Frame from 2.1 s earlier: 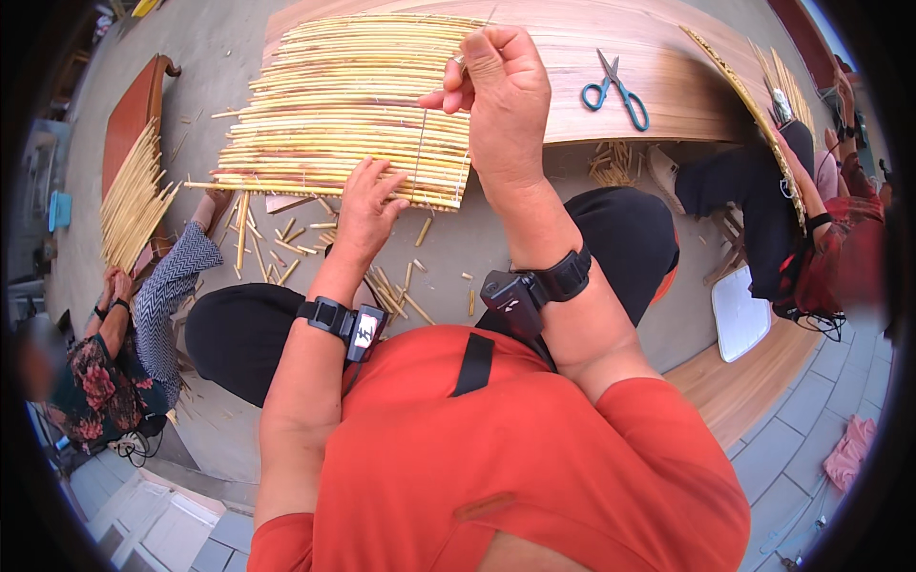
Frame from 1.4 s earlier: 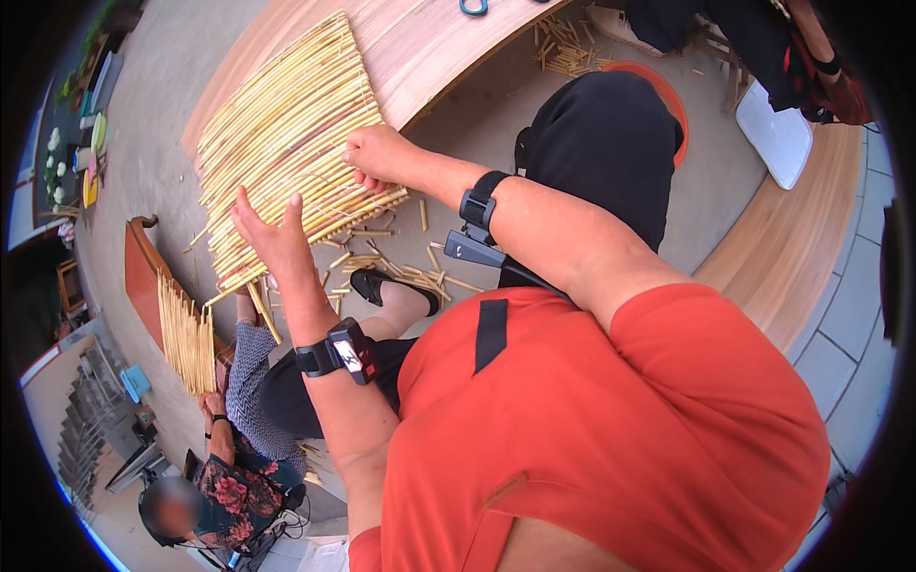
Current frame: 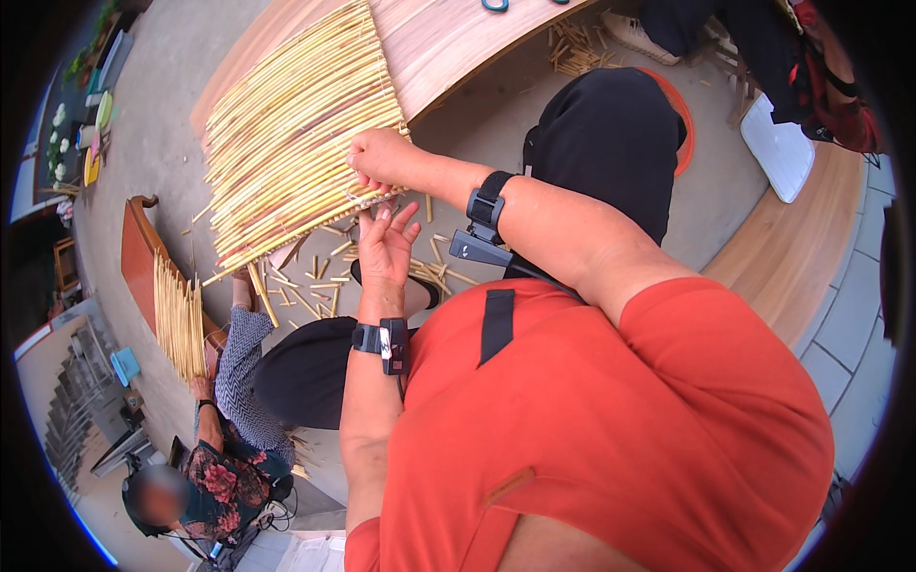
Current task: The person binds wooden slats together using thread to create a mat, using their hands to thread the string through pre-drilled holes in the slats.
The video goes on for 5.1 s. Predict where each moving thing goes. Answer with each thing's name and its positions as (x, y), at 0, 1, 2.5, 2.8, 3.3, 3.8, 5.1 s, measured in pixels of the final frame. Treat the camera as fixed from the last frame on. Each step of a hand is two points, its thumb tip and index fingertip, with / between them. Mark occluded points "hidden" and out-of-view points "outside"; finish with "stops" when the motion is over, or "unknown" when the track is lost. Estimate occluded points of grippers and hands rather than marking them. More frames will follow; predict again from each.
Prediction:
long needle with white thread: hidden hidden outside outside outside outside (302, 13)
left hand: (385, 210)/(380, 194) (344, 195)/(360, 201) (328, 196)/(351, 191) (333, 205)/(355, 194) (329, 206)/(349, 196) stops
right hand: (350, 158)/(356, 168) (352, 160)/(361, 167) outside outside outside outside (305, 7)/(312, 15)

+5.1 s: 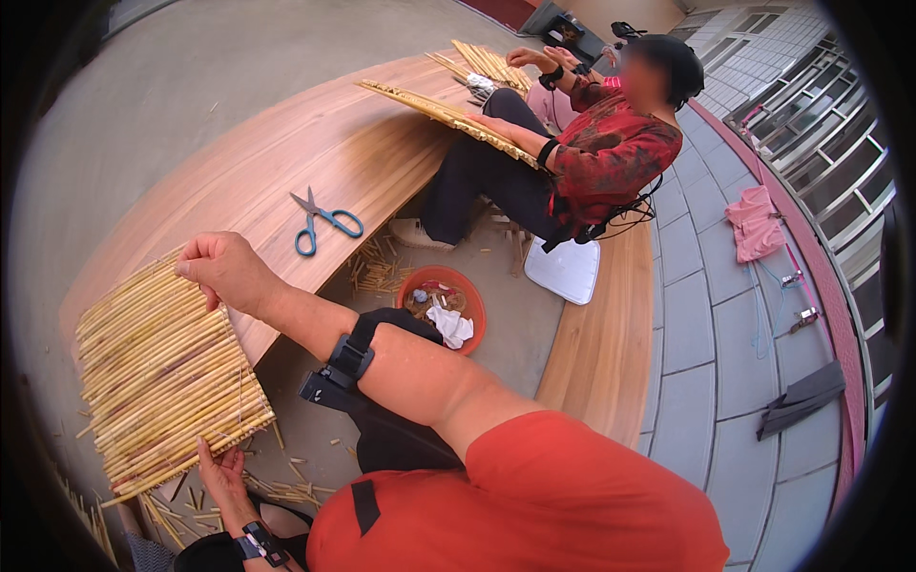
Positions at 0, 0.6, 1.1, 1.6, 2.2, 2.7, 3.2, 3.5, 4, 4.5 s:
long needle with white thread: (180, 272) (240, 404) (243, 415) (241, 416) (242, 413) hidden hidden hidden hidden hidden
left hand: (198, 435)/(211, 431) (201, 423)/(219, 419) stops
right hand: (183, 267)/(187, 275) (242, 393)/(242, 395) stops

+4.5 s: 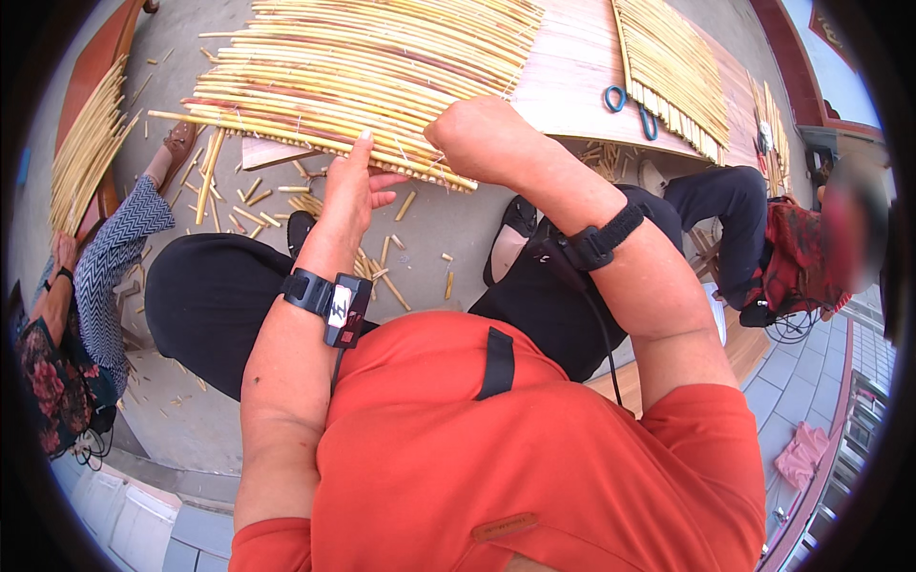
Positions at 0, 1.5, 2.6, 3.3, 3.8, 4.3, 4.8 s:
yellow reed slat mat: (369, 64) (363, 60) (367, 59) (388, 52) (393, 55) (392, 31) (399, 50)
long needle with white thread: hidden hidden hidden (471, 187) (442, 204) (409, 224) hidden
left hand: (369, 132)/(391, 147) (384, 142)/(402, 154) (380, 142)/(400, 147) (400, 144)/(414, 156) (387, 131)/(409, 147) (361, 66)/(390, 85) (428, 175)/(423, 163)
right hand: (453, 143)/(450, 144) (437, 155)/(437, 151) (410, 168)/(412, 154) (465, 209)/(468, 193) (423, 168)/(432, 143) (417, 219)/(415, 217) (460, 282)/(459, 275)

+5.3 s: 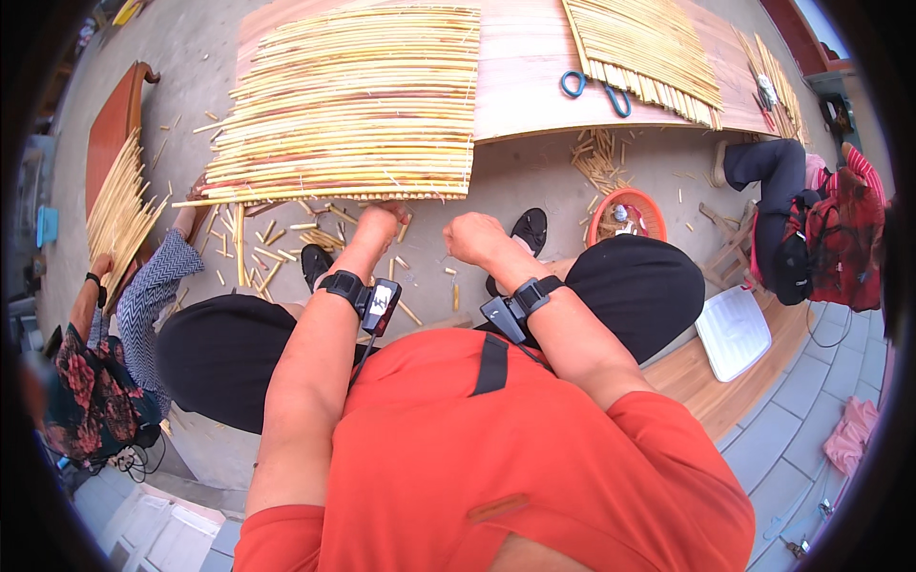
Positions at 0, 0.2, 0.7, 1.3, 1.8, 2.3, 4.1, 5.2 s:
yellow reed slat mat: (351, 97) (351, 97) (351, 97) (346, 93) (288, 74) (341, 45) (312, 126) (296, 121)
long needle with white thread: hidden hidden (434, 236) (502, 215) (494, 188) outside (558, 23) (514, 8)
left hand: (407, 206)/(408, 219) (407, 214)/(412, 219) (369, 229)/(364, 223) (351, 180)/(359, 145) (330, 53)/(335, 7) outside (505, 29)/outside (468, 41)/(471, 1)
right hand: (460, 244)/(455, 243) (460, 246)/(458, 246) (437, 240)/(446, 237) (501, 217)/(508, 223) (502, 179)/(512, 183) (578, 23)/(583, 22) (585, 69)/(562, 44) (536, 44)/(531, 44)

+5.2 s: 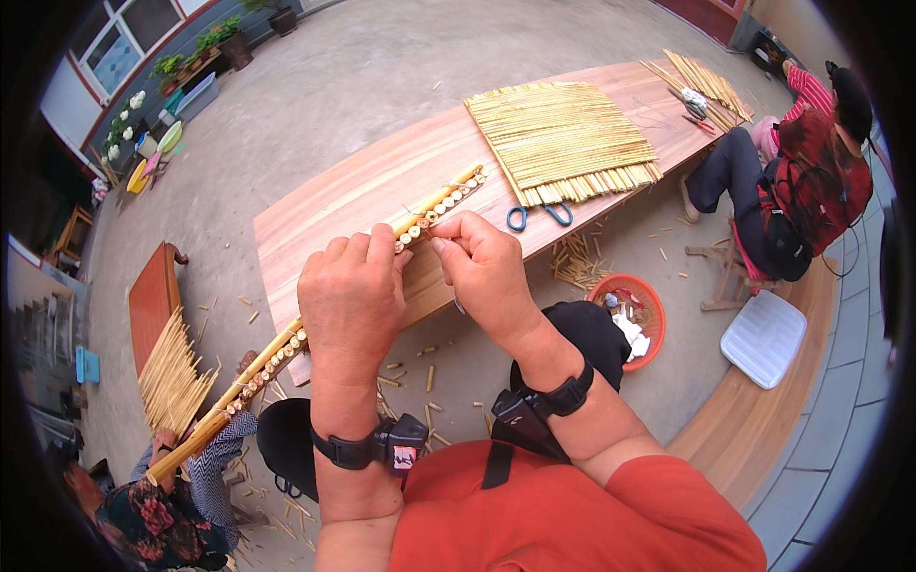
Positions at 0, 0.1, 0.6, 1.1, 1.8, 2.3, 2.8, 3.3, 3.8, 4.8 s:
yellow reed slat mat: (318, 322) (320, 322) (320, 323) (320, 325) (370, 321) (372, 324) (356, 288) (348, 301) stops
long needle with white thread: (418, 220) (418, 217) (408, 215) (395, 217) (458, 268) (458, 267) (431, 306) (409, 337) (391, 361) (384, 243)
left hand: (397, 259)/(387, 236) (398, 262)/(387, 237) (394, 261)/(377, 242) (389, 271)/(377, 245) (448, 314)/(453, 285) (449, 314)/(462, 285) (399, 327)/(404, 308) (373, 377)/(367, 374) (385, 356)/(393, 356) (383, 358)/(387, 352)
right hand: (439, 240)/(438, 240) (436, 238)/(436, 240) (425, 232)/(435, 232) (423, 231)/(430, 232) (466, 263)/(468, 286) (464, 270)/(472, 284) (475, 289)/(477, 288) (415, 355)/(412, 352) (406, 365)/(402, 364) (392, 260)/(381, 278)

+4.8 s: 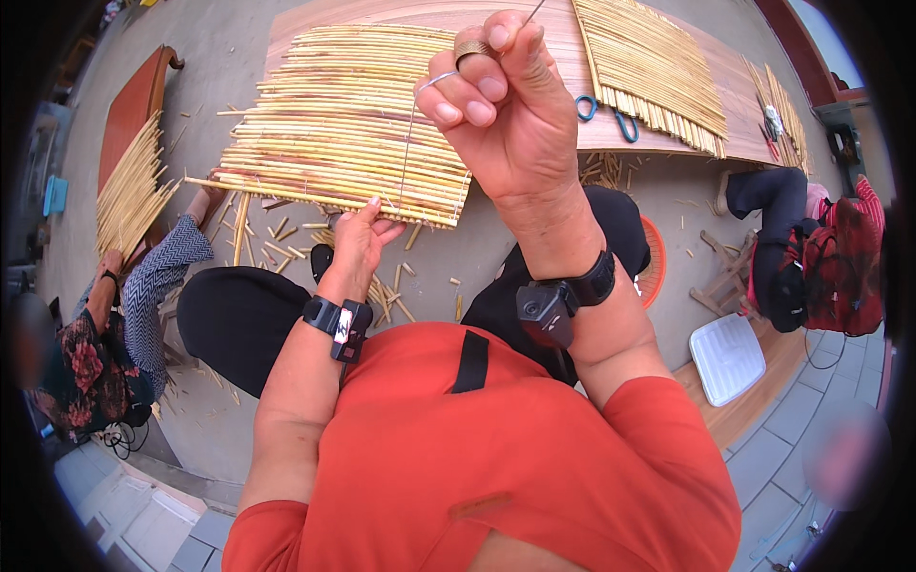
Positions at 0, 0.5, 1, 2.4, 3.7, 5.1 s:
long needle with white thread: (531, 14) (507, 17) hidden hidden hidden hidden
left hand: (377, 197)/(382, 192) (374, 196)/(382, 191) (339, 185)/(355, 187) (354, 190)/(379, 198) (362, 188)/(384, 188) (365, 191)/(385, 190)
right hand: (531, 41)/(494, 60) (528, 3)/(505, 7) (408, 192)/(410, 194) (412, 196)/(415, 194) (408, 208)/(414, 206) (400, 208)/(400, 195)

